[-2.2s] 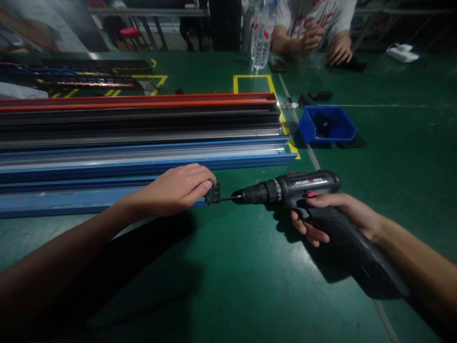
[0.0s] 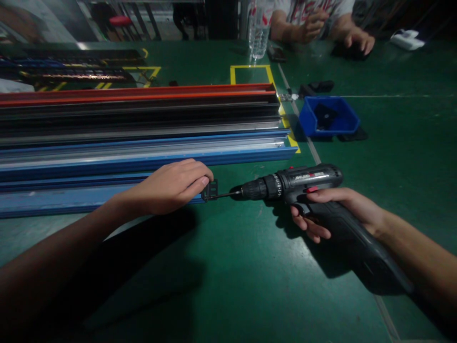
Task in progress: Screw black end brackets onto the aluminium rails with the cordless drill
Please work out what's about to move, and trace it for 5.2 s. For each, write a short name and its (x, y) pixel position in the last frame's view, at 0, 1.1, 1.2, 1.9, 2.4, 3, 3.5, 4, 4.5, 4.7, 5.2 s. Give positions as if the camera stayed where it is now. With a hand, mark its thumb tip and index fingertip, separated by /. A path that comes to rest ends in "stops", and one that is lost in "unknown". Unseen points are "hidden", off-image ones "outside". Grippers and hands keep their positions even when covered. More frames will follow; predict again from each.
right hand: (307, 196)/(296, 213) (307, 197)/(294, 213) (308, 197)/(295, 213) (308, 196)/(295, 213) (310, 201)/(293, 217) (308, 203)/(299, 219) (308, 203)/(300, 221) (308, 203)/(293, 218) (309, 207)/(301, 221) stops

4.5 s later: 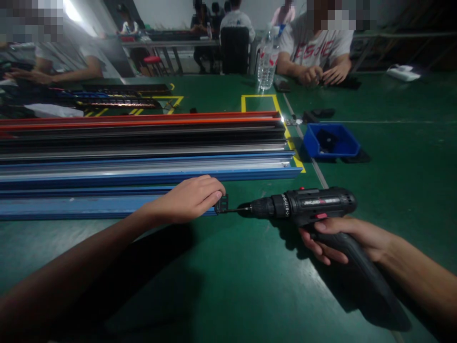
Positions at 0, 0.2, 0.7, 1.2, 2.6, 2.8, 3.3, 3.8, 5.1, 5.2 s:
right hand: (314, 225)/(306, 239) (315, 227)/(307, 241) (315, 227)/(307, 240) (313, 226)/(308, 239) (312, 221)/(303, 237) (311, 221)/(302, 236) (311, 219)/(302, 235) stops

